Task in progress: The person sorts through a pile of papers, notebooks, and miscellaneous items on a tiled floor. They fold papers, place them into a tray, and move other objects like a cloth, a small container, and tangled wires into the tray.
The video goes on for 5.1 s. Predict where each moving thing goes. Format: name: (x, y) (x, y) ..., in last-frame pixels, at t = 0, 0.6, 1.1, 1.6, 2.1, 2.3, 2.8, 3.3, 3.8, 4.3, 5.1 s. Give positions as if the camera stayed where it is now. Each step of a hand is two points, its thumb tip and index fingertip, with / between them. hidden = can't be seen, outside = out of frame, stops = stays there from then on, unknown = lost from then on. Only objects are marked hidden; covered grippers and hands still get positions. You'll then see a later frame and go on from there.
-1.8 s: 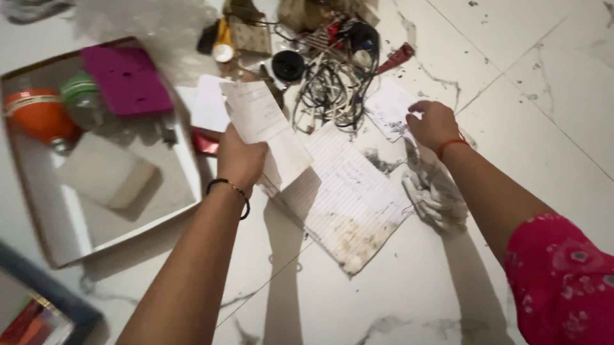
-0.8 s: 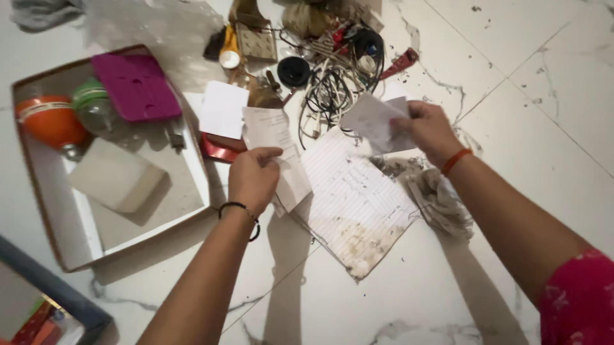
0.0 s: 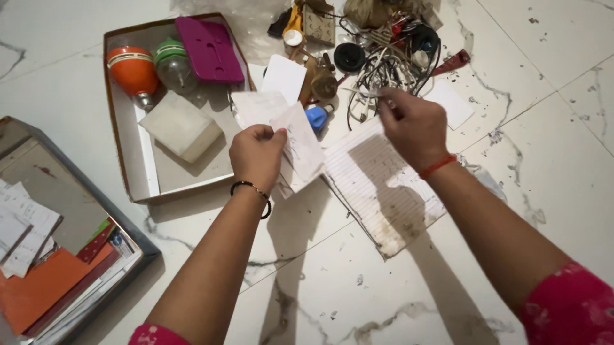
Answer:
stack of white receipts and papers: (264, 120) (268, 130) (299, 154) (289, 170) (291, 164) (306, 169) (291, 165) (305, 188) (314, 185) (301, 183) (320, 164)
folded handwritten sheet: (299, 142) (315, 134) (312, 139) (300, 142) (312, 132) (311, 121) (301, 137) (311, 141) (324, 145) (317, 133) (316, 131)
small white paper slip: (369, 93) (342, 106) (348, 103) (355, 101) (323, 115) (339, 106) (373, 87) hidden hidden hidden hidden
left hand: (285, 131)/(277, 136) (292, 138)/(291, 142) (307, 135)/(314, 148) (286, 150)/(290, 151) (297, 144)/(292, 157) (317, 140)/(317, 150) (291, 141)/(293, 155) (317, 146)/(309, 147) (300, 138)/(303, 159) (285, 136)/(276, 164) (337, 169)/(323, 164)
right hand: (381, 101)/(378, 97) (360, 135)/(360, 137) (325, 174)/(329, 167) (370, 121)/(368, 118) (338, 140)/(341, 139) (333, 141)/(342, 143) (389, 106)/(385, 100) (317, 172)/(325, 138) (357, 138)/(351, 124) (355, 130)/(344, 140) (325, 141)/(331, 151)

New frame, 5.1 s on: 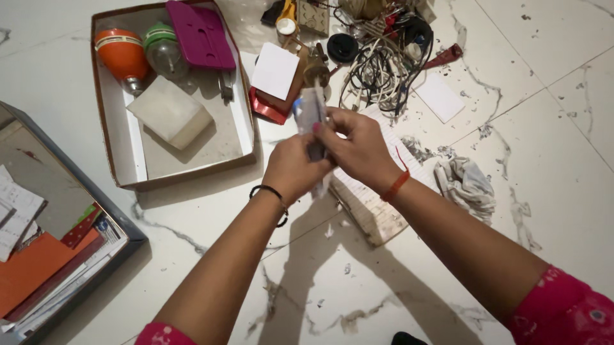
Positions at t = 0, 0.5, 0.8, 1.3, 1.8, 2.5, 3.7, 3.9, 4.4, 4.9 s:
stack of white receipts and papers: (315, 153) (298, 171) (300, 167) (296, 172) (248, 156) (275, 166) (290, 180) (301, 170) (275, 157) (258, 153)
folded handwritten sheet: (312, 120) (298, 127) (300, 142) (321, 123) (388, 79) (370, 84) (313, 85) (297, 128) (356, 83) (324, 149)
left hand: (332, 159)/(318, 153) (310, 128)/(301, 131) (288, 119)/(290, 156) (299, 144)/(293, 142) (244, 144)/(244, 151) (276, 143)/(277, 159) (269, 154)/(272, 152) (292, 147)/(296, 149) (270, 141)/(275, 152) (247, 125)/(268, 147)
right hand: (320, 129)/(326, 140) (300, 169)/(307, 113) (314, 152)/(314, 121) (364, 123)/(361, 125) (429, 85)/(434, 94) (411, 93)/(409, 88) (397, 110)/(392, 109) (325, 173)/(319, 142) (396, 99)/(386, 97) (366, 133)/(362, 126)

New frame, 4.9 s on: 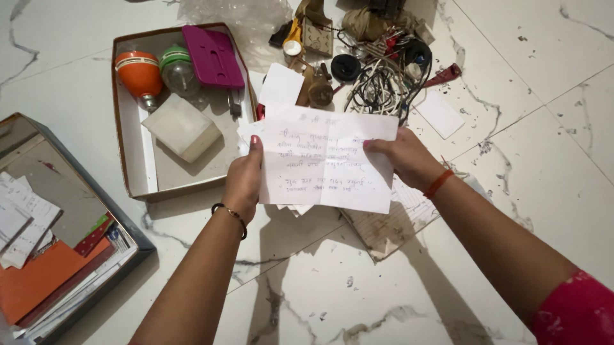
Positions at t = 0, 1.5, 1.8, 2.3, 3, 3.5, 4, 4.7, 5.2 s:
stack of white receipts and papers: (264, 163) (283, 159) (294, 154) (344, 151) (354, 125) (328, 132) (320, 159) (261, 164) (260, 165)
folded handwritten sheet: (326, 159) (314, 159) (319, 165) (343, 133) (342, 111) (317, 123) (316, 145) (251, 170) (252, 174)
small white paper card: (439, 113) (439, 113) (439, 113) (439, 113) (452, 97) (440, 140) (319, 105) (238, 139) (236, 138)
small white paper slip: (343, 153) (343, 153) (343, 153) (343, 153) (343, 153) (343, 153) (344, 151) (345, 149) (345, 141)
left hand: (254, 136)/(273, 158) (288, 149)/(302, 148) (314, 161)/(315, 161) (347, 137)/(344, 147) (346, 117)/(317, 77) (316, 130)/(321, 103) (311, 124)/(310, 137) (245, 155)/(218, 113) (239, 162)/(251, 138)
right hand: (365, 144)/(362, 138) (324, 162)/(329, 132) (328, 177)/(327, 133) (370, 130)/(366, 146) (450, 117)/(469, 101) (449, 144)/(459, 146) (344, 121)/(341, 132) (349, 169)/(359, 140) (360, 138)/(359, 133)

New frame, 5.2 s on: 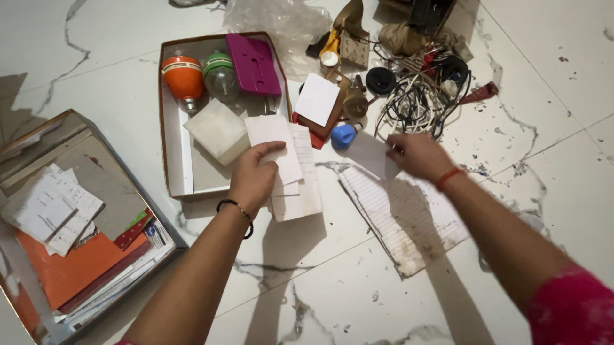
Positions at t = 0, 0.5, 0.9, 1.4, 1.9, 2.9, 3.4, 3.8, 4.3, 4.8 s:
stack of white receipts and papers: (290, 174) (309, 170) (330, 169) (325, 167) (244, 155) (122, 197) (99, 210) stops
small white paper slip: (371, 154) (312, 154) (316, 165) (326, 164) (233, 160) (91, 217) stops
left hand: (271, 170)/(283, 147) (287, 156)/(250, 126) (313, 166)/(299, 139) (314, 178)/(308, 165) (229, 164)/(201, 133) (67, 217)/(24, 215) (224, 182)/(226, 185) (322, 177)/(300, 141) (356, 155)/(349, 153) (411, 173)/(408, 170)
right hand: (389, 153)/(388, 148) (325, 163)/(335, 167) (338, 162)/(335, 147) (339, 176)/(335, 166) (303, 157)/(304, 144) (232, 158)/(233, 155) (377, 137)/(376, 136) (452, 130)/(453, 133) (455, 150)/(456, 148) (512, 195)/(527, 175)

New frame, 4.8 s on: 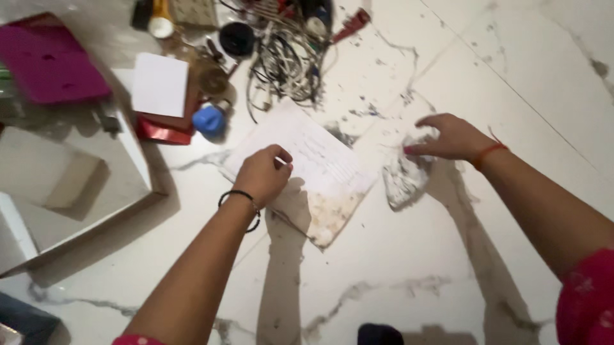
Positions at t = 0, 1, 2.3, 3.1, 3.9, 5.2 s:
crumpled white cloth: (406, 176) (306, 174) (163, 224) outside outside outside
left hand: (289, 168)/(287, 163) (296, 174)/(288, 150) (156, 241)/(159, 201) (31, 259)/outside outside outside
right hand: (404, 156)/(417, 125) (330, 163)/(315, 115) (196, 191)/(184, 187) (169, 184)/(158, 174) (120, 189)/(121, 188) (118, 151)/(119, 148)

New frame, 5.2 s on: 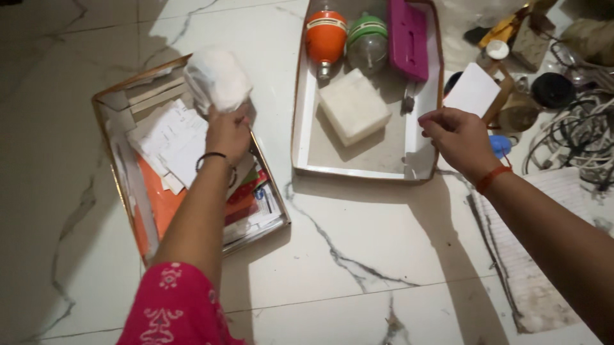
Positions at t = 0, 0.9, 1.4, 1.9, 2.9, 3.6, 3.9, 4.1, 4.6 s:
crumpled white cloth: (218, 80) (206, 118) stops
left hand: (245, 119)/(246, 106) (280, 142)/(272, 134) (418, 205)/(426, 196) (412, 157)/(402, 150) (445, 74)/(424, 61) (472, 59)/(465, 55) (463, 72)/(452, 67) (451, 79)/(443, 72) (431, 113)/(429, 103)
right hand: (426, 124)/(421, 122) (507, 188)/(504, 181) (570, 246)/(575, 236) (550, 189)/(551, 184) outside outside (592, 83)/(585, 82) (554, 89)/(551, 84) (468, 141)/(450, 87)

